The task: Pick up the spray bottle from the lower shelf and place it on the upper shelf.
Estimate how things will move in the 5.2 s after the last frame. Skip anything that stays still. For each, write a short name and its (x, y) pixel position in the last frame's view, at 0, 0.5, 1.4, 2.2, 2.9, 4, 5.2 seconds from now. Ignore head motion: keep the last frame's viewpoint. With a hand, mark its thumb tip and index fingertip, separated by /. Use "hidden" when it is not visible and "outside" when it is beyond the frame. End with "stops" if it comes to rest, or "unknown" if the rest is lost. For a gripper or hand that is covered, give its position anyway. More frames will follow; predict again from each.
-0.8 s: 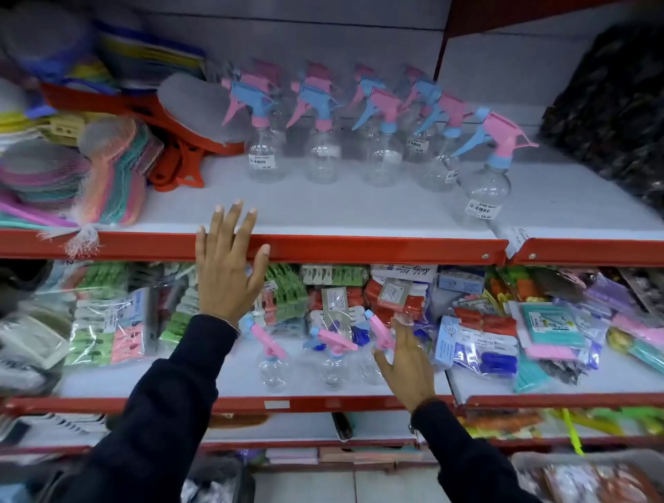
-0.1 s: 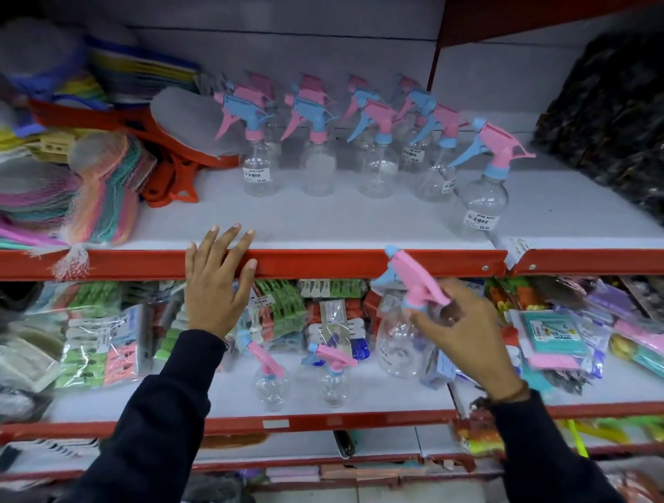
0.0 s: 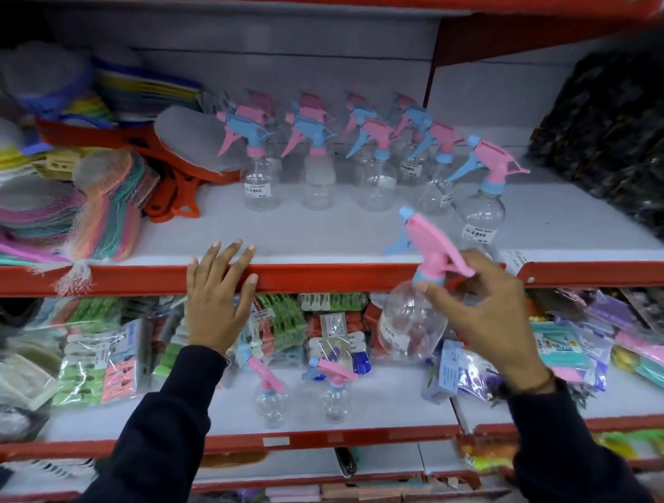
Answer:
clear spray bottle with pink head: (418, 292) (399, 203) (396, 197) stops
clear spray bottle with pink head: (335, 392) (335, 392) (335, 392) (329, 383) (315, 182) (278, 191) (278, 191)
clear spray bottle with pink head: (271, 394) (271, 394) (271, 394) (271, 394) (271, 394) (271, 394) (233, 271)
left hand: (251, 272)/(248, 248) (255, 282)/(253, 257) (251, 271)/(249, 248) (225, 272)/(215, 243) (223, 271)/(217, 245) (216, 271)/(213, 243) (174, 270)/(172, 243)
right hand: (418, 286)/(430, 261) (397, 190)/(410, 183) (401, 194)/(418, 176) (333, 386)/(338, 369) (321, 174)/(341, 164) (310, 214)/(322, 197) (213, 269)/(240, 244)

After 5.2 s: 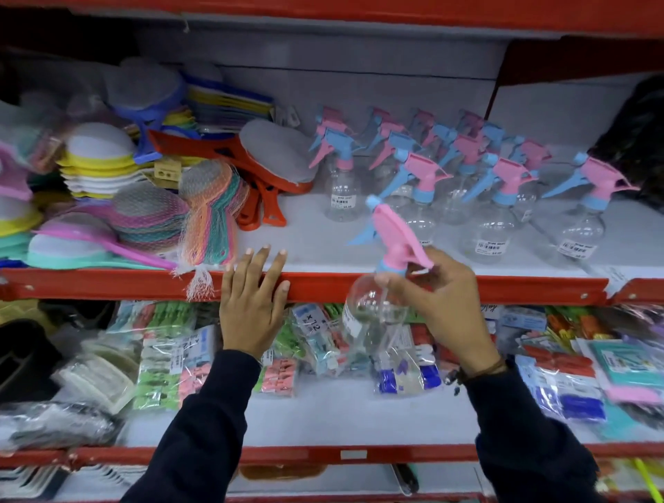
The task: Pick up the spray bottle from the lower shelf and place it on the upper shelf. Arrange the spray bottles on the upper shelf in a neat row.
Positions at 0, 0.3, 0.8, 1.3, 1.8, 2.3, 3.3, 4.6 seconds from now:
clear spray bottle with pink head: (384, 280) (355, 195) (338, 207) (341, 211) stops
clear spray bottle with pink head: (585, 215) (585, 215) (585, 215) (585, 215) (585, 215) (585, 215) (585, 215) (571, 218)
left hand: (283, 278)/(277, 251) (283, 278)/(277, 250) (283, 278)/(280, 252) (291, 275)/(283, 249) (320, 240)/(319, 209) (340, 226)/(332, 201) (493, 247)/(475, 210) (570, 254)/(531, 221)
right hand: (378, 278)/(387, 254) (349, 181)/(367, 183) (330, 193)/(349, 191) (350, 203)/(356, 193) (374, 204)/(359, 235) (448, 210)/(421, 208) (559, 217)/(536, 207) (647, 213)/(597, 225)

